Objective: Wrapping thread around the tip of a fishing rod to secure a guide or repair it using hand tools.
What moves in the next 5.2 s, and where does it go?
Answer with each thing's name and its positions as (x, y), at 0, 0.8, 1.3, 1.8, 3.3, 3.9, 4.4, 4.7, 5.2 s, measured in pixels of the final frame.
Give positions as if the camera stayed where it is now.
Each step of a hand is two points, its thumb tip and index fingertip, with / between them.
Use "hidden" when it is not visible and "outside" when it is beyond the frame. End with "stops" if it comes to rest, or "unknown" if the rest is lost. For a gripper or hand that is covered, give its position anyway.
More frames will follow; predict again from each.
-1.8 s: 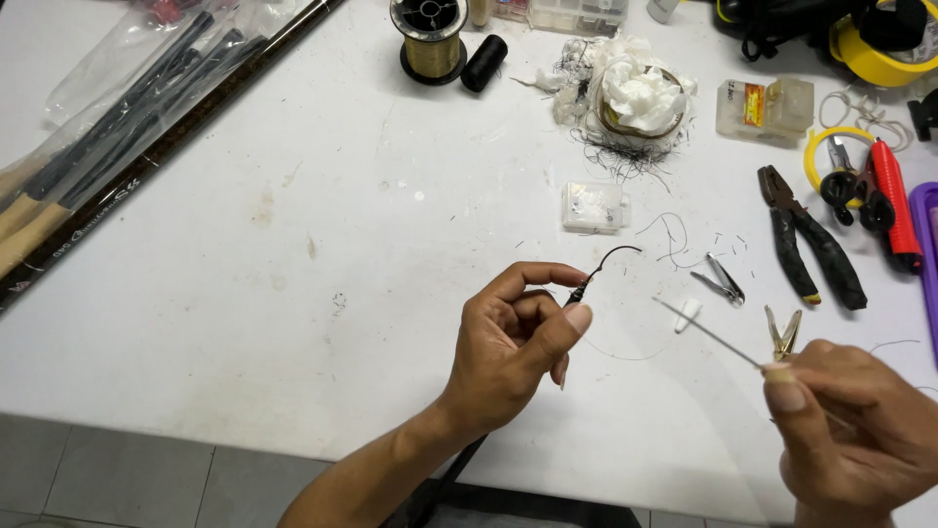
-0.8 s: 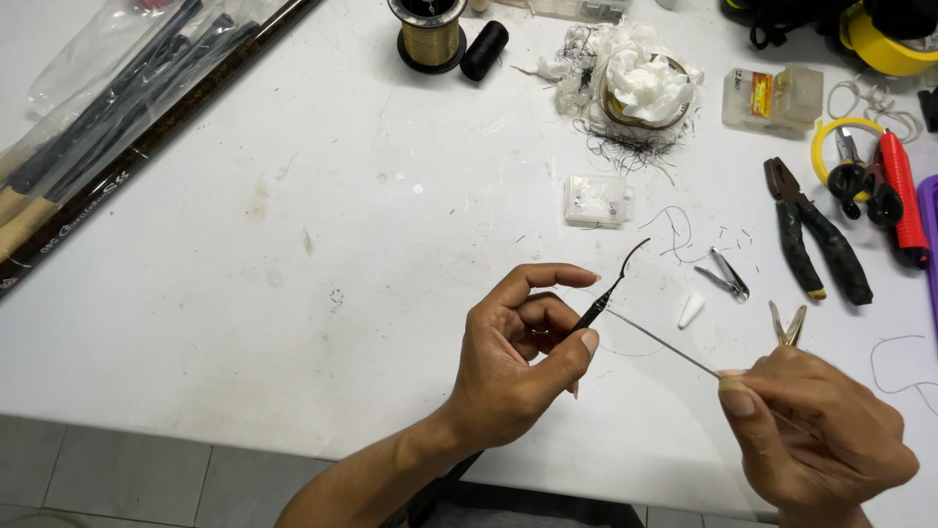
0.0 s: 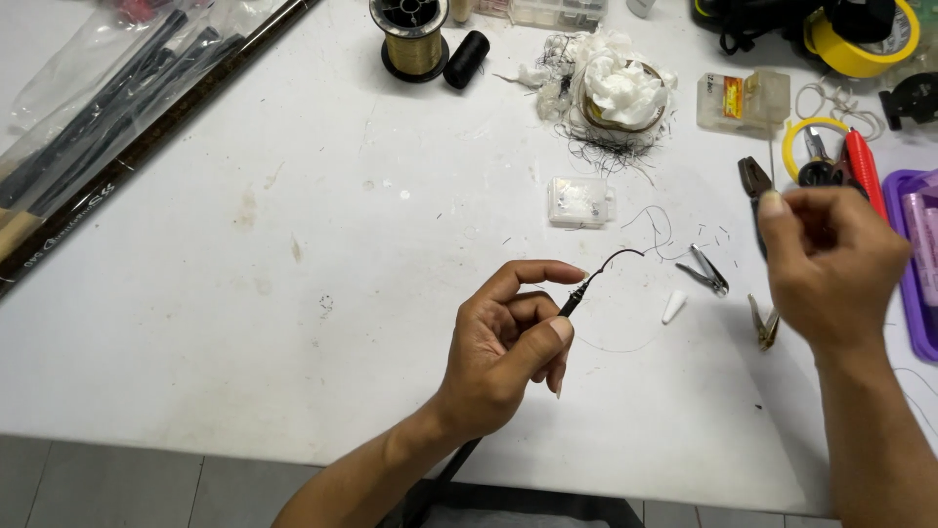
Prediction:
black telescopic fishing rod: (567, 308) (564, 311) (569, 323) (577, 331) (584, 335) (581, 332) (583, 328) (581, 323) (583, 307)
long metal needle: (772, 151) (721, 153) stops
gold nail clipper: (765, 326) (765, 326) (773, 282) (679, 333) (645, 342) (708, 310) (769, 322) stops
fine gold wrapping thread: (616, 349) (616, 349) (616, 349) (628, 351) (612, 332) (633, 347) (631, 349) (615, 310) (619, 305)
left hand: (561, 325)/(581, 280) (592, 320)/(587, 283) (605, 331)/(596, 313) (613, 341)/(617, 340) (623, 346)/(624, 344) (620, 341)/(622, 343) (624, 327)/(625, 332) (624, 322)/(627, 327) (599, 283)/(615, 286)
right hand: (772, 196)/(777, 201) (759, 258)/(780, 259) (757, 304)/(766, 299) (680, 366)/(738, 317) (648, 380)/(714, 358) (714, 342)/(781, 311) (724, 304)/(728, 262) (671, 306)/(596, 286) (651, 313)/(638, 315)

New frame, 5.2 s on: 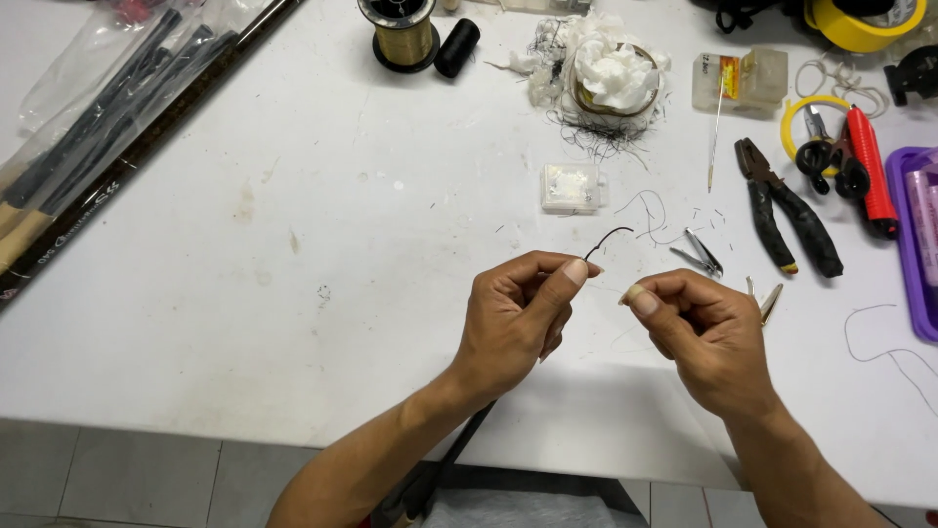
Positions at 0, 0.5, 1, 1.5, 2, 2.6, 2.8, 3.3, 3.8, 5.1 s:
black telescopic fishing rod: (564, 293) (557, 299) (560, 267) (557, 264) (563, 261) (579, 315) (565, 348) (577, 348) (642, 325) (618, 303)
fine gold wrapping thread: (610, 290) (624, 276) (632, 264) (636, 255) (634, 267) (610, 283) (624, 270) (752, 152) hidden (683, 246)
left hand: (579, 269)/(596, 272) (574, 253)/(606, 272) (564, 248)/(593, 247) (557, 230)/(592, 245) (554, 194)/(587, 221) (559, 230)/(593, 248) (557, 242)/(597, 274) (586, 269)/(618, 331) (619, 319)/(640, 364) (619, 325)/(629, 281)
right hand: (636, 298)/(624, 300) (666, 280)/(657, 287) (671, 276)/(667, 277) (675, 254)/(675, 253) (683, 285)/(677, 289) (601, 293)/(592, 293) (623, 278)/(614, 277) (751, 154)/(741, 167) outside/(910, 81) (707, 253)/(697, 249)

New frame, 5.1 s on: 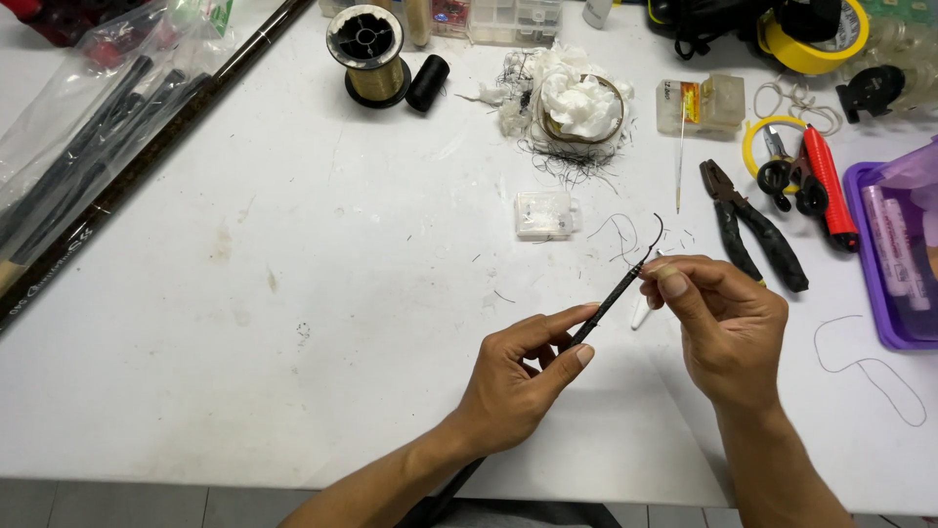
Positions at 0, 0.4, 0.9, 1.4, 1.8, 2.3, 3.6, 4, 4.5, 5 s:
black telescopic fishing rod: (585, 330) (590, 333) (590, 334) (571, 333) (549, 334) (541, 342) (540, 348) (540, 346) (547, 335) (552, 335)
fine gold wrapping thread: (645, 271) (648, 275) (648, 277) (594, 314) (586, 321) (587, 325) (588, 324) (588, 324) (592, 324) (597, 325)
left hand: (586, 353)/(595, 308) (593, 357)/(600, 312) (591, 355)/(600, 312) (580, 346)/(580, 332) (564, 339)/(566, 319) (563, 338)/(555, 300) (561, 335)/(561, 302) (561, 335)/(559, 303) (561, 340)/(564, 307) (563, 346)/(566, 313)
right hand: (668, 278)/(658, 275) (666, 277)/(656, 279) (660, 283)/(649, 282) (610, 320)/(603, 321) (608, 337)/(611, 335) (610, 343)/(615, 341) (609, 338)/(613, 338) (610, 336)/(614, 336) (613, 334)/(620, 335) (618, 331)/(623, 332)

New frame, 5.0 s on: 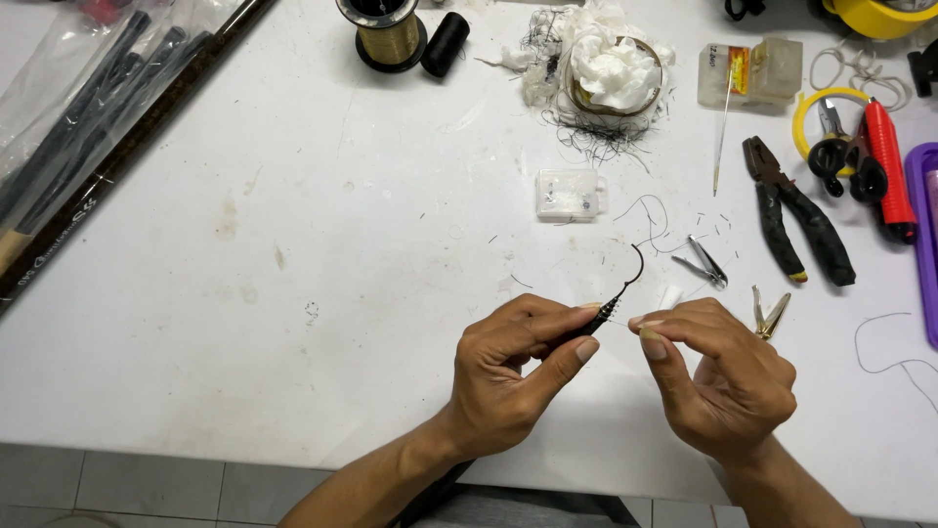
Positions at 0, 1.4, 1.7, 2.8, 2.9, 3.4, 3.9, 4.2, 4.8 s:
black telescopic fishing rod: (576, 333) (558, 348) (551, 341) stops
fine gold wrapping thread: (624, 321) (582, 361) (597, 363) (621, 331) stops
left hand: (587, 344)/(592, 309) (579, 344)/(583, 305) (579, 341)/(576, 298) (577, 335)/(568, 290) stops
right hand: (649, 329)/(654, 330) (557, 392)/(563, 394) (624, 372)/(624, 369) (646, 359)/(655, 361) (645, 357)/(653, 359) (645, 357)/(653, 359) (645, 359)/(653, 360) (644, 358)/(651, 360) (657, 358)/(665, 354)

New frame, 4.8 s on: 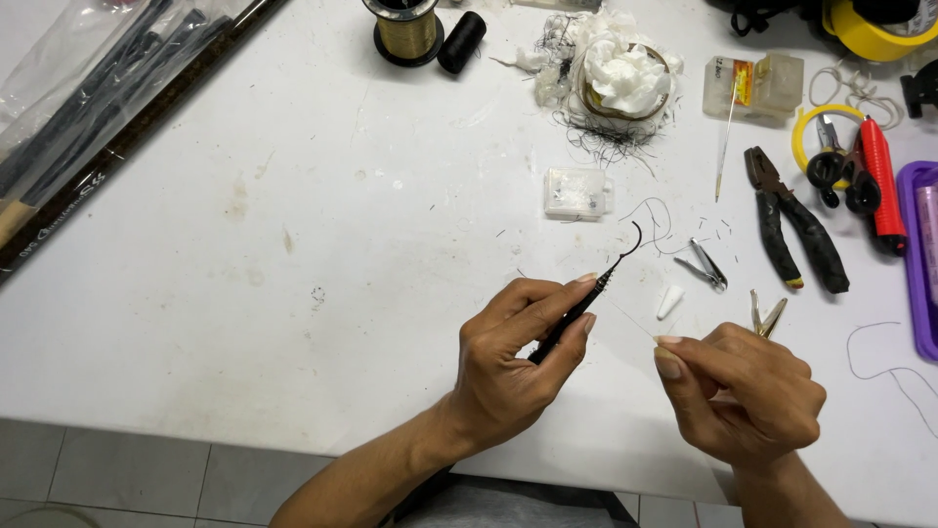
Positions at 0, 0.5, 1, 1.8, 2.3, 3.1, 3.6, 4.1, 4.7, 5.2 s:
black telescopic fishing rod: (563, 327) (563, 326) (564, 326) (572, 343) (574, 339) (574, 342) (576, 339) (576, 339) (578, 333) (587, 334)
fine gold wrapping thread: (636, 321) (638, 320) (636, 318) (618, 310) (624, 308) (622, 304) (624, 305) (624, 306) (632, 320) (641, 325)
left hand: (585, 315)/(589, 278) (587, 318)/(582, 275) (584, 316)/(587, 278) (596, 327)/(605, 294) (599, 330)/(599, 292) (597, 327)/(604, 291) (600, 329)/(604, 292) (598, 327)/(605, 292) (598, 331)/(606, 297) (604, 345)/(612, 309)
right hand: (665, 347)/(673, 343) (665, 348)/(674, 341) (662, 346)/(670, 342) (633, 330)/(628, 325) (639, 326)/(643, 320) (632, 318)/(634, 311) (635, 319)/(637, 311) (633, 320)/(637, 314) (667, 335)/(660, 335) (680, 330)/(669, 333)

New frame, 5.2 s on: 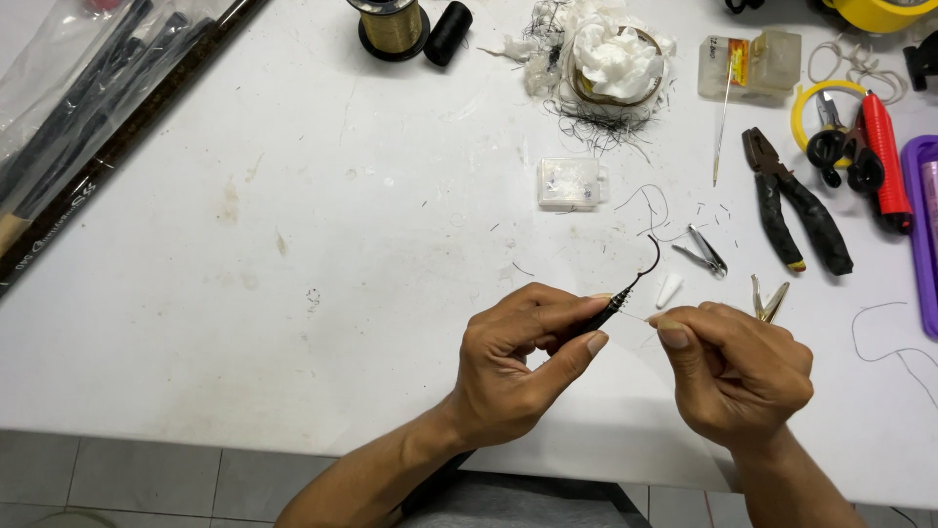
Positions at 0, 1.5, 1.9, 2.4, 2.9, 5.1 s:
black telescopic fishing rod: (579, 327) (584, 332) (589, 331) (588, 330) (582, 333) (576, 307)
fine gold wrapping thread: (635, 315) (627, 320) (626, 312) (624, 311) (617, 308) (635, 372)
left hand: (596, 338)/(603, 301) (603, 344)/(607, 305) (604, 345)/(611, 305) (604, 341)/(611, 303) (600, 335)/(608, 301) (589, 319)/(589, 279)
right hand: (674, 319)/(664, 322) (644, 350)/(645, 331) (641, 334)/(635, 326) (643, 332)/(636, 323) (637, 328)/(627, 318) unknown

